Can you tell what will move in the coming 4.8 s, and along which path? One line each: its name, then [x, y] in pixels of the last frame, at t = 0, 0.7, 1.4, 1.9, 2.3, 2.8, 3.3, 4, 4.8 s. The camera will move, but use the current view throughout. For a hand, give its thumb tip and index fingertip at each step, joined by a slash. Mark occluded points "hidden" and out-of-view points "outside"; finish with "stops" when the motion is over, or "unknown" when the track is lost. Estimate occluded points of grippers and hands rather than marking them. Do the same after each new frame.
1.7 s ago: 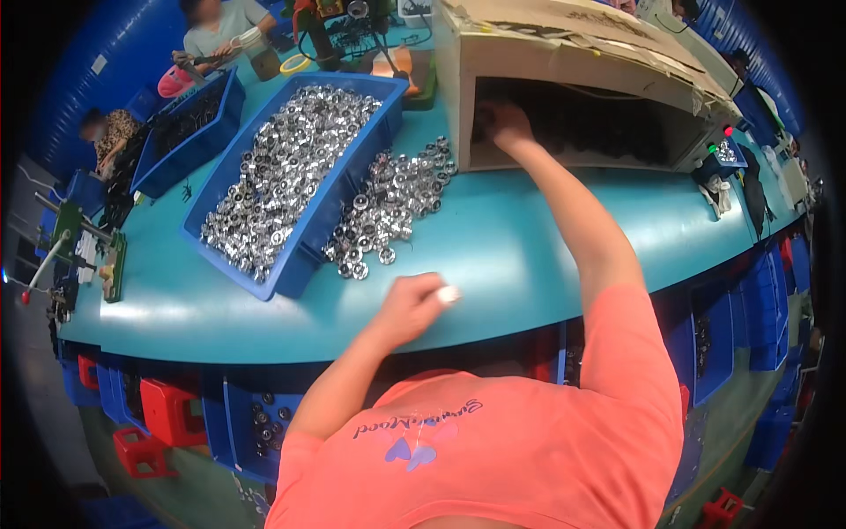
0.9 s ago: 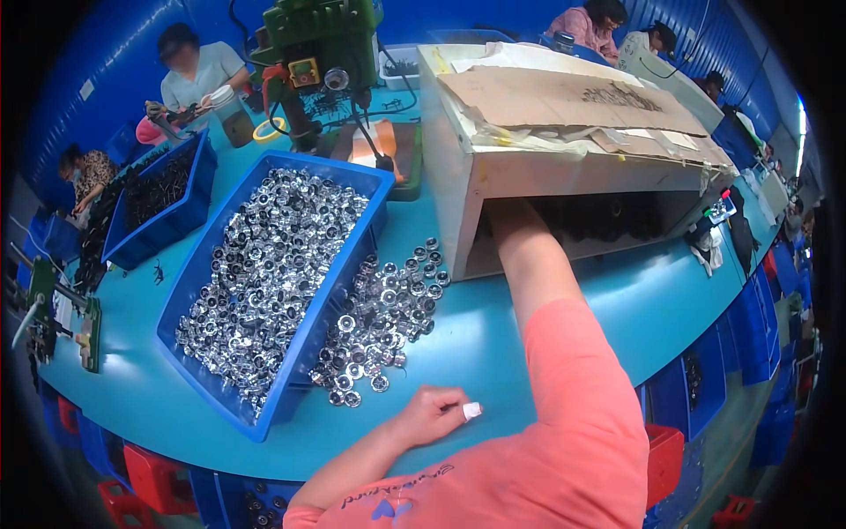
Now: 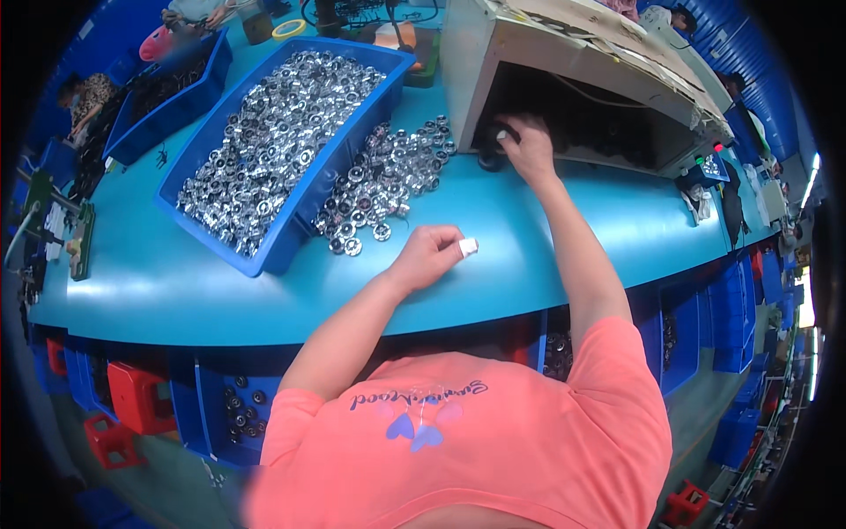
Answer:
black rubber toy tire: [502, 135] [402, 232] [382, 247] [383, 249] [375, 247] [377, 249] [380, 252] [382, 254] [386, 262]
chrome wheel hub: hidden hidden [413, 188] [427, 200] [415, 237] [408, 252] [397, 249] [388, 255] [390, 266]
left hand: [472, 249]/[461, 259] [381, 232]/[400, 211] [358, 247]/[379, 225] [355, 250]/[376, 239] [346, 240]/[376, 240] [349, 243]/[378, 232] [357, 248]/[381, 234] [378, 254]/[392, 235] [390, 265]/[392, 250]
right hand: [501, 136]/[499, 119] [431, 220]/[422, 201] [421, 209]/[415, 187] [425, 208]/[423, 191] [415, 248]/[409, 220] [410, 264]/[408, 240] [401, 266]/[408, 249] [400, 267]/[393, 258] [406, 271]/[396, 253]

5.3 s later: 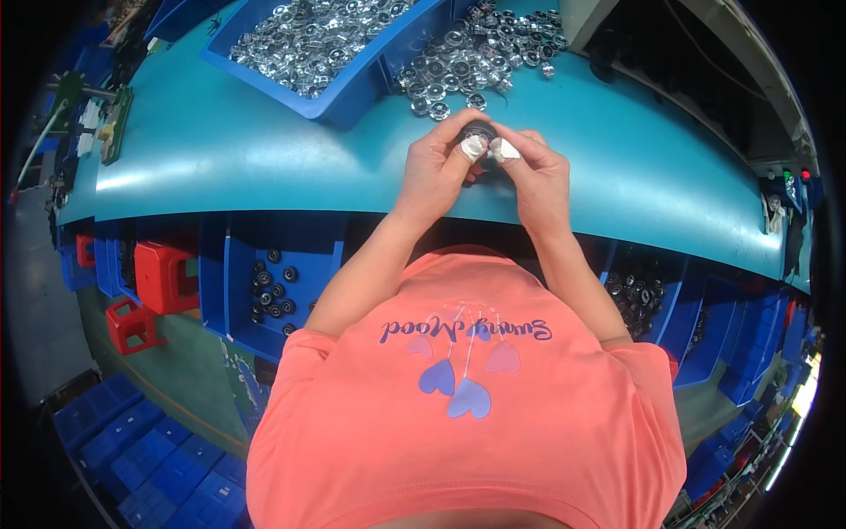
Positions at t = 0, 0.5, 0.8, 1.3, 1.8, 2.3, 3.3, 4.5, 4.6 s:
left hand: [482, 140]/[488, 122] [483, 138]/[487, 118] [482, 139]/[492, 119] [499, 155]/[495, 109] [486, 160]/[485, 111] stops
right hand: [497, 153]/[492, 128] [493, 160]/[493, 135] [500, 148]/[494, 130] [504, 148]/[496, 124] [488, 146]/[488, 123] [484, 151]/[482, 122] [499, 143]/[490, 126] [504, 136]/[492, 129] [504, 137]/[491, 129]

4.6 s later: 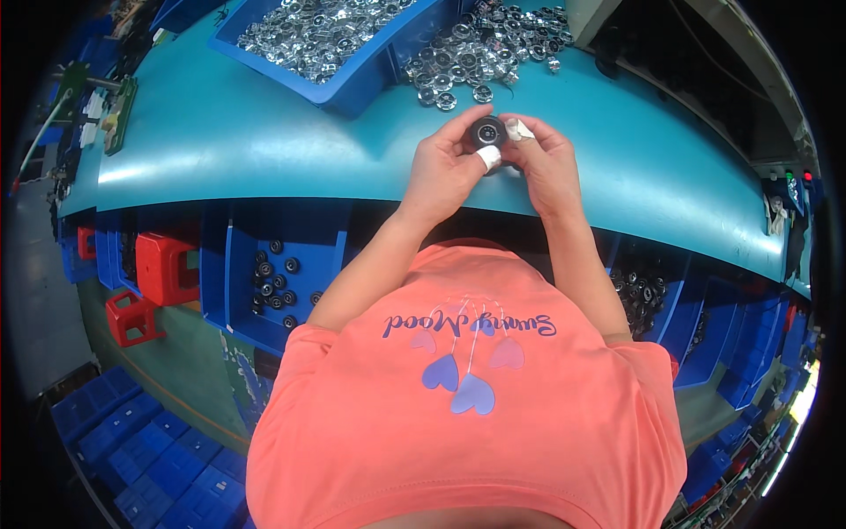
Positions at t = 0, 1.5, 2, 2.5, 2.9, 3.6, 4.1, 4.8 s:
black rubber toy tire: hidden hidden hidden [626, 76] [596, 84] [486, 135] [485, 135] [474, 128]
chrome wheel hub: [553, 65] [553, 65] [553, 65] [553, 65] [553, 65] [553, 65] [561, 81] [517, 137]
left hand: [493, 148]/[492, 113] [494, 157]/[497, 119] [491, 149]/[480, 110] [253, 280]/[238, 253] [439, 200]/[445, 172] [457, 116]/[493, 114] [453, 125]/[482, 114] [438, 111]/[477, 119]
right hand: [510, 127]/[497, 120] [509, 144]/[501, 120] [504, 145]/[495, 119] [610, 81]/[621, 70] [589, 96]/[606, 80] [556, 86]/[557, 63] [559, 85]/[560, 71] [517, 152]/[520, 126]

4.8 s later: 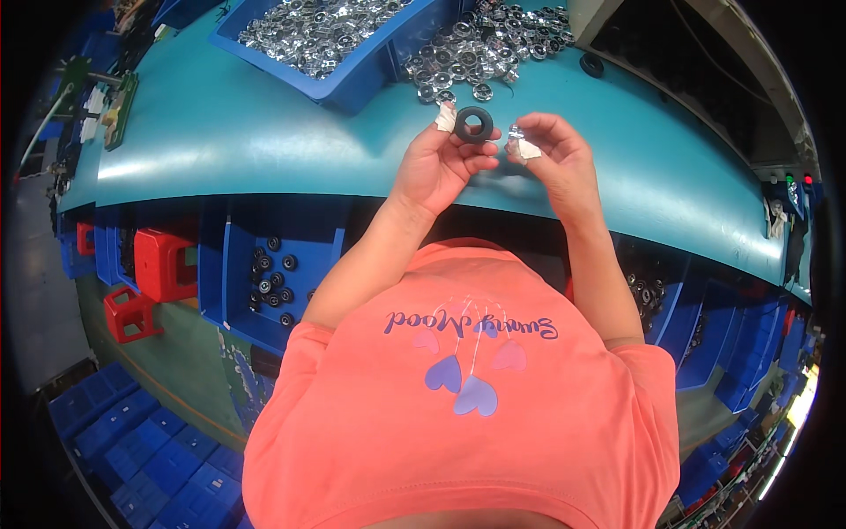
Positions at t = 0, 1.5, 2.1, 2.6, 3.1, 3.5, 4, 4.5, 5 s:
chrome wheel hub: [516, 135] [505, 137] [489, 132] [482, 140] [481, 137] [473, 141] [472, 137] [481, 142] [481, 133]
left hand: [437, 109]/[476, 117] [455, 117]/[477, 114] [457, 120]/[481, 114] [482, 139]/[486, 125] [483, 138]/[489, 111] [480, 144]/[480, 119] [478, 134]/[482, 116] [484, 137]/[489, 121] [481, 145]/[485, 106]
right hand: [515, 150]/[519, 124] [502, 155]/[512, 121] [495, 151]/[503, 131] [497, 155]/[495, 125] [487, 151]/[488, 125] [489, 154]/[488, 127] [488, 157]/[488, 130] [495, 159]/[496, 134] [493, 155]/[487, 125]

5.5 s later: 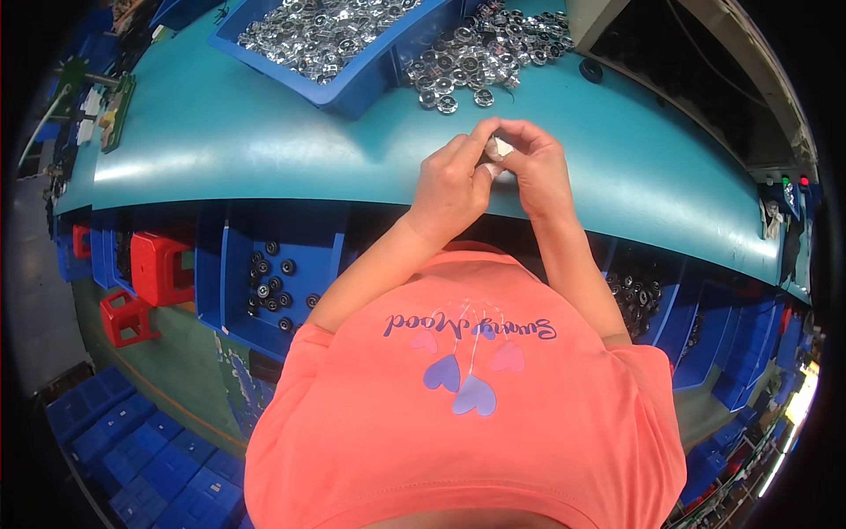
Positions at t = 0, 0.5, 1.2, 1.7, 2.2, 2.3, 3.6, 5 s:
black rubber toy tire: [492, 145] [490, 141] [486, 144] [476, 132] [482, 140] [484, 144] [484, 143] hidden
black rubber toy tire: [591, 70] [591, 70] [591, 70] [591, 70] [591, 70] [591, 70] [591, 70] [493, 146]
left hand: [488, 164]/[499, 124] [486, 158]/[494, 123] [484, 156]/[491, 124] [492, 154]/[477, 110] [489, 160]/[483, 126] [491, 163]/[484, 127] [499, 166]/[482, 130] [464, 123]/[501, 116]
right hand: [491, 144]/[488, 125] [487, 141]/[482, 123] [494, 143]/[484, 124] [499, 142]/[484, 117] [494, 146]/[484, 125] [495, 145]/[484, 128] [506, 156]/[494, 130] [504, 163]/[498, 122]

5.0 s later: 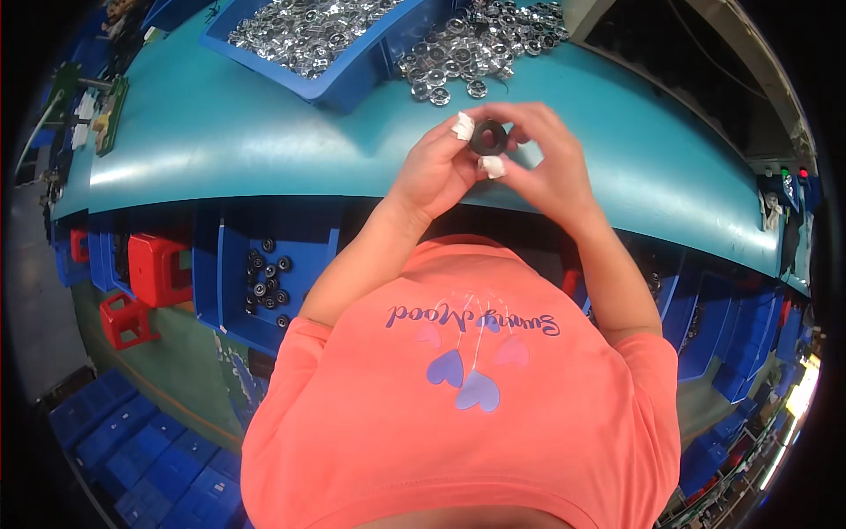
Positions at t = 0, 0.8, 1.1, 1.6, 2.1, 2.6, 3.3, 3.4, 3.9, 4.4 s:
black rubber toy tire: [488, 138] [465, 131] [465, 131] [464, 134] [465, 137] [467, 139] [473, 139] [471, 139] [467, 142] [460, 140]
chrome wheel hub: [504, 73] [498, 84] [510, 87] [496, 129] [499, 136] [477, 140] [477, 146] [478, 146] [471, 147] [463, 145]
left hand: [458, 114]/[496, 106] [437, 116]/[475, 108] [434, 116]/[472, 108] [430, 116]/[468, 111] [434, 118]/[473, 116] [443, 125]/[471, 118] [458, 131]/[482, 122] [475, 141]/[487, 124] [475, 148]/[478, 128] [467, 140]/[474, 125]
right hand: [499, 154]/[492, 113] [498, 101]/[500, 74] [510, 97]/[510, 79] [504, 143]/[495, 115] [502, 153]/[503, 127] [478, 158]/[487, 130] [491, 151]/[488, 140] [492, 151]/[488, 141] [487, 154]/[476, 139] [479, 158]/[473, 134]

